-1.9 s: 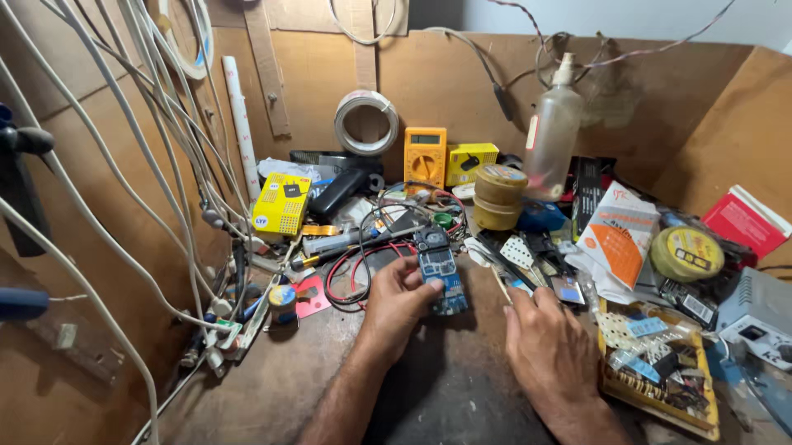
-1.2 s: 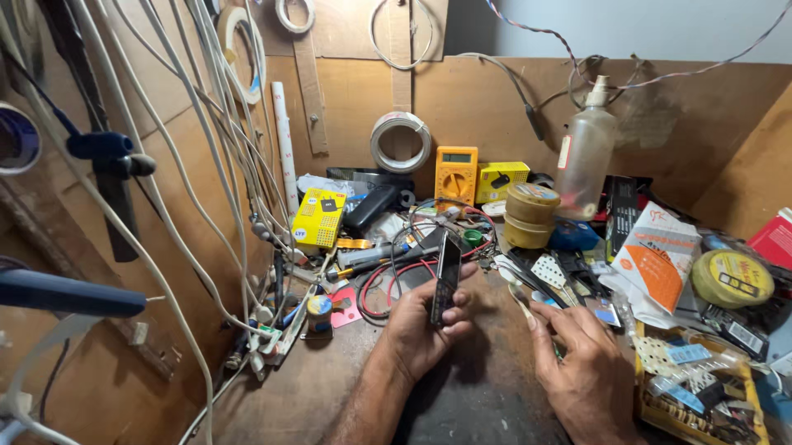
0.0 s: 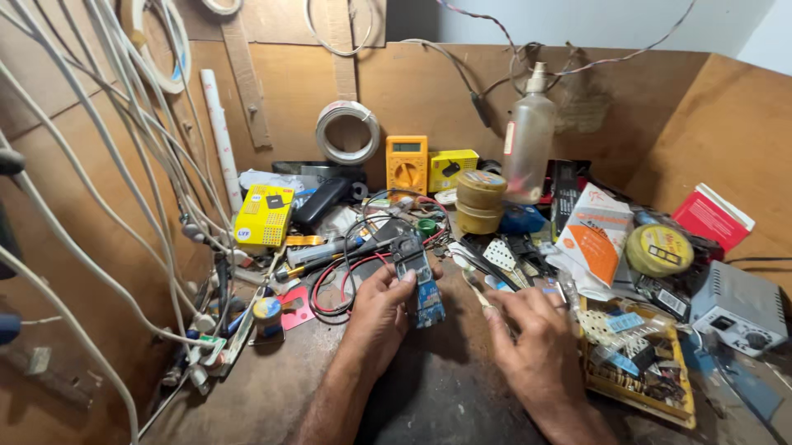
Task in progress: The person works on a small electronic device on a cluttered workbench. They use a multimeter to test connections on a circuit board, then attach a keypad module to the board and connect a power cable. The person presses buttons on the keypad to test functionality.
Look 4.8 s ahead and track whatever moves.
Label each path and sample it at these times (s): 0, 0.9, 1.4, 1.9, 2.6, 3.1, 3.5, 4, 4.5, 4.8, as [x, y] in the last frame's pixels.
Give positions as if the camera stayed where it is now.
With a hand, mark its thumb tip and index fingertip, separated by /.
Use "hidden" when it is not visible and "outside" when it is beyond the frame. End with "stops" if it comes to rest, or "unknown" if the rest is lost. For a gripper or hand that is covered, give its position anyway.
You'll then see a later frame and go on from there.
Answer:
white and green toothbrush: [484, 302] [502, 320] stops
small metal shield plate with white label: hidden hidden hidden [552, 282] [560, 288] [464, 286] [455, 294] [456, 287] [454, 294] [476, 280]
left hand: [410, 274]/[421, 266] [411, 269]/[425, 268] [415, 270]/[428, 267] [416, 269]/[427, 268] [417, 272]/[434, 267] [421, 267]/[429, 268] [442, 287]/[429, 271] [440, 288]/[416, 265] [425, 273]/[419, 264] [416, 276]/[420, 259]
right hand: [490, 313]/[493, 297] [542, 292]/[560, 265] [543, 291]/[565, 276] [544, 303]/[555, 278] [558, 303]/[578, 289] [478, 295]/[474, 282] [467, 307]/[462, 290] [487, 296]/[494, 280] [463, 290]/[462, 268] [489, 275]/[492, 253]

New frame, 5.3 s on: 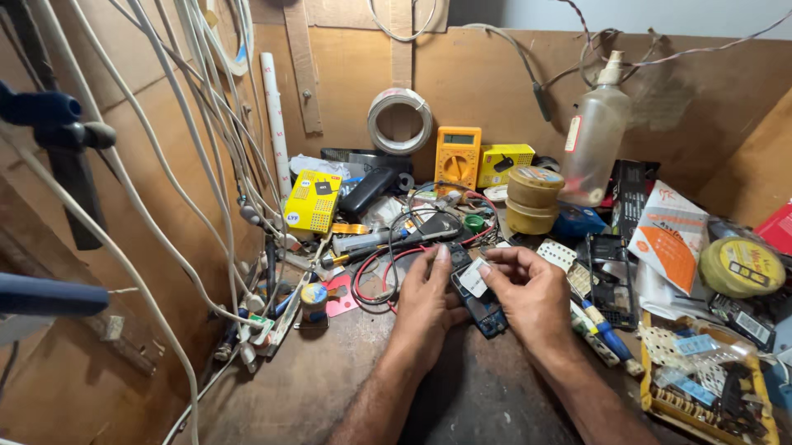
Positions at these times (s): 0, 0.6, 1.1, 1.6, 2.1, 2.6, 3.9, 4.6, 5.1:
keypad phone circuit board with screen: [474, 289] [478, 294] [474, 283] [473, 284] [472, 284] [474, 279] [483, 292] [489, 300] [482, 292]
small metal shield plate with white label: [475, 278] [476, 283] [474, 282] [473, 283] [472, 282] [475, 278] [479, 280] [486, 292] [479, 284]
left hand: [442, 254]/[454, 251] [456, 262]/[460, 257] [447, 269]/[441, 264] [449, 270]/[440, 255] [451, 271]/[447, 253] [463, 278]/[447, 256] [470, 283]/[463, 277] [475, 282]/[480, 280] [466, 277]/[472, 277]
right hand: [481, 267]/[485, 253] [483, 273]/[488, 264] [462, 304]/[483, 261] [467, 300]/[483, 270] [466, 301]/[483, 271] [472, 295]/[479, 265] [494, 283]/[492, 277] [500, 280]/[495, 278] [499, 286]/[488, 281]

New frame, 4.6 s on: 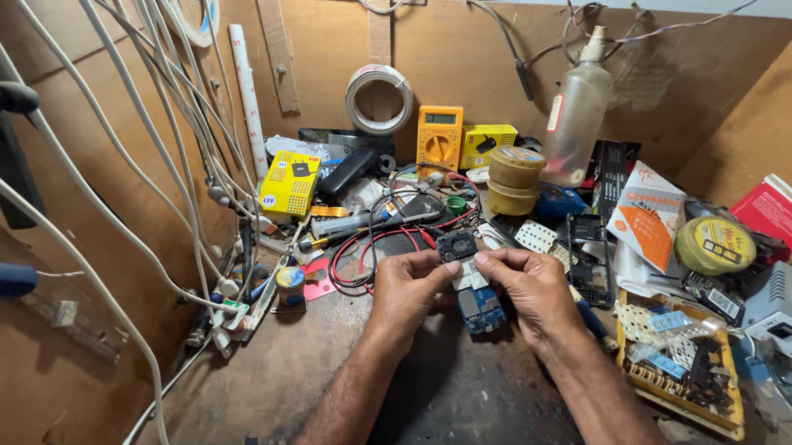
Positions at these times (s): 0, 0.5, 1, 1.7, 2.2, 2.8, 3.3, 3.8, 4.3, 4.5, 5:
keypad phone circuit board with screen: [470, 281] [463, 274] [473, 276] [449, 254] [443, 254] [445, 257] [454, 263] stops
small metal shield plate with white label: [468, 273] [461, 265] [466, 268] [451, 253] hidden hidden [451, 261] [456, 262] [454, 265] [452, 261] [454, 270]
left hand: [457, 263]/[461, 261] [448, 258]/[453, 259] [434, 246]/[448, 230] [430, 250]/[431, 232] [439, 256]/[437, 241] [441, 258]/[438, 238] [425, 253]/[431, 236] [435, 257]/[431, 238] [440, 260]/[437, 240] stops
right hand: [482, 261]/[477, 260] [480, 267]/[470, 262] [487, 265]/[475, 261] [457, 277]/[461, 253] [456, 277]/[453, 256] [455, 280]/[452, 251] [453, 270]/[464, 236] [477, 262]/[478, 257] [468, 264]/[469, 256] [466, 263]/[468, 253] [459, 257]/[463, 253]

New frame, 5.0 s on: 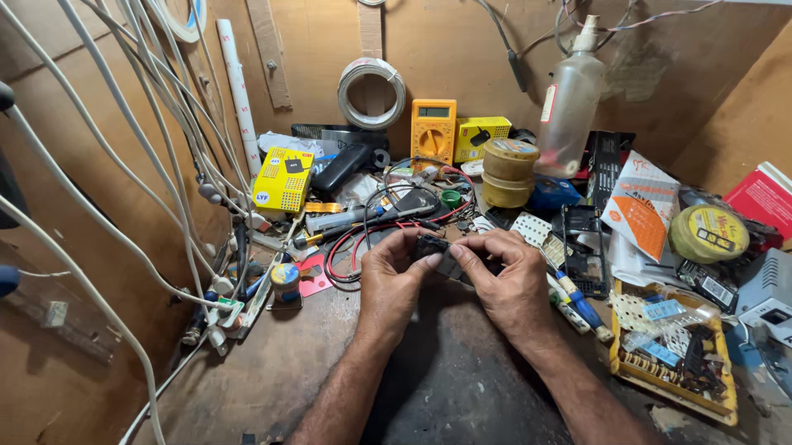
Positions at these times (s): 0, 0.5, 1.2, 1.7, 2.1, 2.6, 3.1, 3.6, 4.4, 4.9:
keypad phone circuit board with screen: [454, 260] [467, 265] [472, 265] [473, 265] [472, 269] [444, 253] [438, 250] [442, 255] stops
small metal shield plate with white label: [449, 263] [465, 263] [467, 261] [470, 258] [467, 263] [458, 260] [450, 256] [441, 252] stops
left hand: [438, 258]/[435, 237] [447, 261]/[438, 233] [450, 258]/[442, 247] [448, 253]/[445, 240] [440, 248]/[451, 224] [427, 241]/[425, 224] stops
right hand: [454, 251]/[459, 247] [470, 241]/[466, 241] [475, 242]/[471, 244] [479, 245]/[476, 247] [477, 248]/[466, 251] [443, 269]/[445, 248] [450, 272]/[441, 251] [453, 268]/[452, 253] [445, 270]/[445, 247] [433, 276]/[437, 240]

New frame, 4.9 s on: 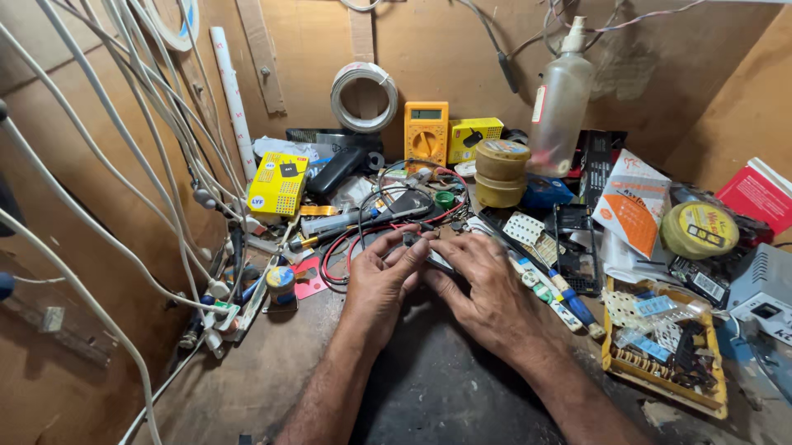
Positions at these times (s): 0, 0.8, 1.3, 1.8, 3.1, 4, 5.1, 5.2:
left hand: [421, 243]/[417, 226] [411, 237]/[410, 228] [416, 235]/[414, 230] [416, 236]/[416, 229] [416, 240]/[417, 228] [404, 236]/[413, 226] stops
right hand: [429, 277]/[432, 242] [444, 271]/[447, 254] [449, 268]/[446, 252] [451, 268]/[451, 255] [434, 273]/[432, 248] [433, 277]/[448, 253] [438, 269]/[439, 254] [439, 271]/[440, 258]

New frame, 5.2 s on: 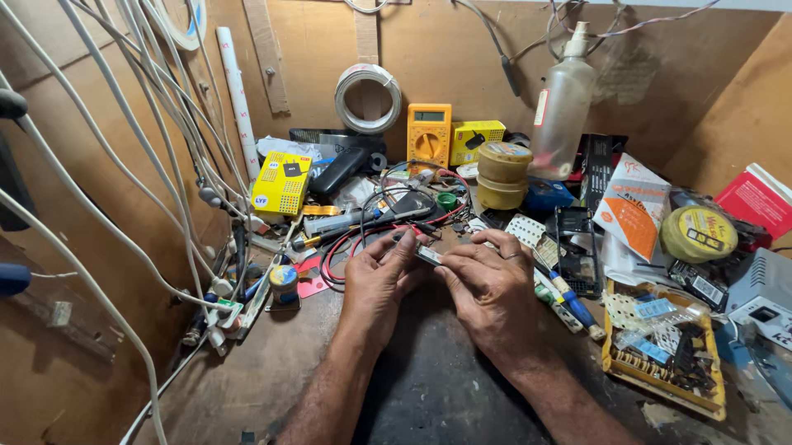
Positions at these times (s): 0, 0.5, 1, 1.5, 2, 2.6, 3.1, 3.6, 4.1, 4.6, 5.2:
keypad phone circuit board with screen: [434, 257] [432, 255] [428, 257] [440, 262] [444, 245] [443, 262] [428, 262] [429, 274] stops
white charging cable: hidden hidden hidden hidden hidden outside outside outside outside outside [448, 335]
left hand: [407, 237]/[414, 231] [414, 240]/[414, 228] [410, 240]/[411, 225] [410, 239]/[416, 225] [407, 226]/[418, 229] [403, 236]/[398, 229] [174, 358]/[195, 316] outside [15, 286]/outside [10, 281]/outside [386, 324]/[374, 281]
right hand: [440, 273]/[441, 260] [444, 274]/[435, 251] [431, 273]/[427, 247] [424, 278]/[440, 243] [457, 257]/[460, 240] [458, 243]/[471, 242] [445, 258]/[444, 258] outside outside outside [486, 195]/[477, 205]

